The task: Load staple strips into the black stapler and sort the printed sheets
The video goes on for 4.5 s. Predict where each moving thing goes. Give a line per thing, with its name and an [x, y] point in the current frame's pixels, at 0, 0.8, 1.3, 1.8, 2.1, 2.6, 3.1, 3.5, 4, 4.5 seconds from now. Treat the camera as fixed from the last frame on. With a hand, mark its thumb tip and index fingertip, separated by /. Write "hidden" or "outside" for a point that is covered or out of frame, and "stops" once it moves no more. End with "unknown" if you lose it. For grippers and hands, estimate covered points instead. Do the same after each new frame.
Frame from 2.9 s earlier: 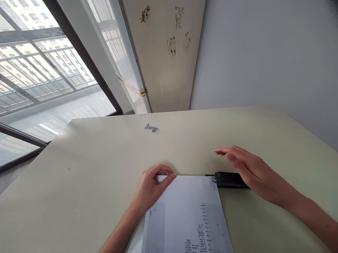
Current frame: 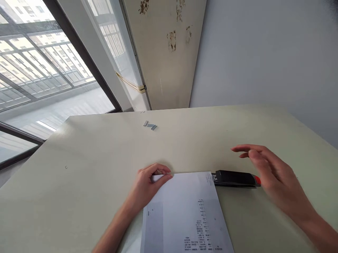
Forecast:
black stapler with red button: [236, 179] [236, 179] [236, 179] [236, 179] [236, 179] [236, 179] [236, 179] [232, 175] [230, 174] [227, 171]
printed white sheets: [186, 216] [176, 207] [259, 196] [313, 188] [306, 183] [310, 183] [308, 179] stops
left hand: [170, 175]/[168, 175] [147, 164]/[144, 166] [150, 162]/[150, 159] [168, 174]/[169, 174] [169, 173]/[169, 174] [169, 173]/[170, 175] [168, 172]/[170, 174] [168, 172]/[169, 175] [170, 172]/[172, 174] [213, 185]/[207, 169]
right hand: [254, 152]/[239, 153] [235, 199]/[228, 186] unknown

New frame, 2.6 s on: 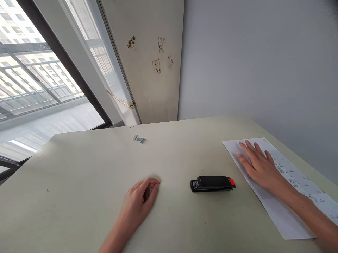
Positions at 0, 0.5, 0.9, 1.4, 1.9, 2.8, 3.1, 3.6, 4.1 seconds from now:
black stapler with red button: [213, 184] [213, 184] [211, 182] [210, 182] [207, 179] stops
left hand: [158, 186]/[159, 188] [157, 185]/[159, 188] [157, 185]/[159, 188] [159, 185]/[161, 188] [198, 194]/[192, 179] [194, 184]/[191, 182] [192, 182]/[190, 183] [192, 183]/[190, 182] [167, 184]/[166, 171]
right hand: [239, 157]/[238, 146] [239, 160]/[236, 150] [228, 184]/[219, 177] [220, 188]/[216, 182] [215, 185]/[212, 180] [223, 171]/[210, 172] [223, 170]/[211, 174] [223, 171]/[213, 178] [224, 171]/[215, 178]

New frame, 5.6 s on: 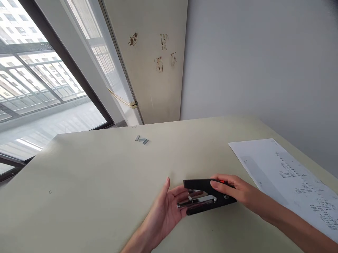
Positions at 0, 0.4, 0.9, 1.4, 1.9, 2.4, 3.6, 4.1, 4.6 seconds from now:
black stapler with red button: [210, 195] [205, 201] [207, 192] [215, 165] [202, 171] stops
silver staple strip: hidden hidden [178, 219] [176, 215] [177, 212] [178, 208] [210, 187] [231, 159] [231, 159]
left hand: [171, 177]/[198, 187] [175, 183]/[197, 199] [177, 186]/[194, 201] [177, 188]/[191, 198] [179, 188]/[194, 194] [175, 183]/[192, 189] [177, 184]/[197, 189] [184, 192]/[198, 201] [174, 186]/[173, 173]
right hand: [210, 180]/[213, 195] [198, 176]/[200, 190] [198, 167]/[202, 182] [219, 164]/[219, 163] [208, 175]/[207, 171] [212, 182]/[211, 168] [213, 190]/[211, 180] [230, 162]/[231, 158] [217, 180]/[214, 168]

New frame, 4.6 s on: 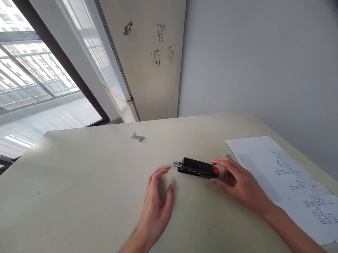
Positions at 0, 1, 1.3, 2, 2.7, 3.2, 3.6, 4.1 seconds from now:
left hand: [170, 186]/[170, 172] [176, 189]/[179, 184] [181, 197]/[187, 200] [183, 202]/[190, 208] [183, 203]/[190, 207] [176, 192]/[170, 165] [180, 197]/[179, 164] [177, 189]/[180, 183]
right hand: [213, 178]/[211, 166] [210, 177]/[208, 168] [210, 177]/[207, 168] [210, 177]/[207, 167] [210, 177]/[208, 168] [210, 177]/[207, 168] [207, 177]/[206, 170] [207, 177]/[206, 167]

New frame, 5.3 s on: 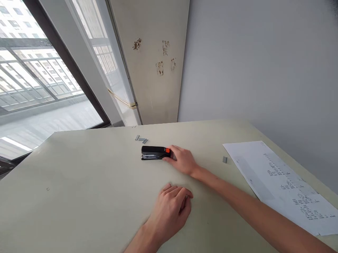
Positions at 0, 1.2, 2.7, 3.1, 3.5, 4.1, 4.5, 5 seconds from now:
black stapler with red button: [156, 153] [135, 150] stops
printed white sheets: [273, 181] [273, 181] [232, 203] [131, 219] [129, 234] [115, 213] [114, 208] [114, 208]
left hand: [185, 198]/[191, 201] [185, 198]/[192, 202] [199, 207]/[207, 204] [182, 226]/[181, 196] [154, 232]/[160, 206] [146, 180]/[150, 165] [183, 185]/[182, 168] [184, 187]/[186, 173]
right hand: [164, 158]/[166, 154] [223, 179]/[221, 161] [232, 179]/[223, 166] [205, 171]/[198, 162] [205, 176]/[198, 171] [205, 178]/[199, 176] stops

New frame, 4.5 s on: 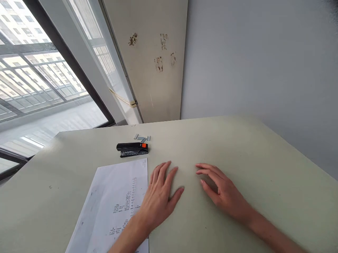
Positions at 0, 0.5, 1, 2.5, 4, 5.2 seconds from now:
black stapler with red button: [133, 149] [133, 149] [133, 149] [172, 160] [205, 189] [215, 185]
left hand: [180, 186]/[179, 168] [181, 189]/[184, 174] [180, 189]/[182, 174] [169, 167]/[170, 157] [182, 190]/[185, 189] [162, 159]/[160, 153]
right hand: [203, 180]/[196, 177] [203, 181]/[196, 177] [203, 182]/[196, 178] [211, 176]/[208, 162] [208, 192]/[205, 189] [227, 169]/[217, 173]

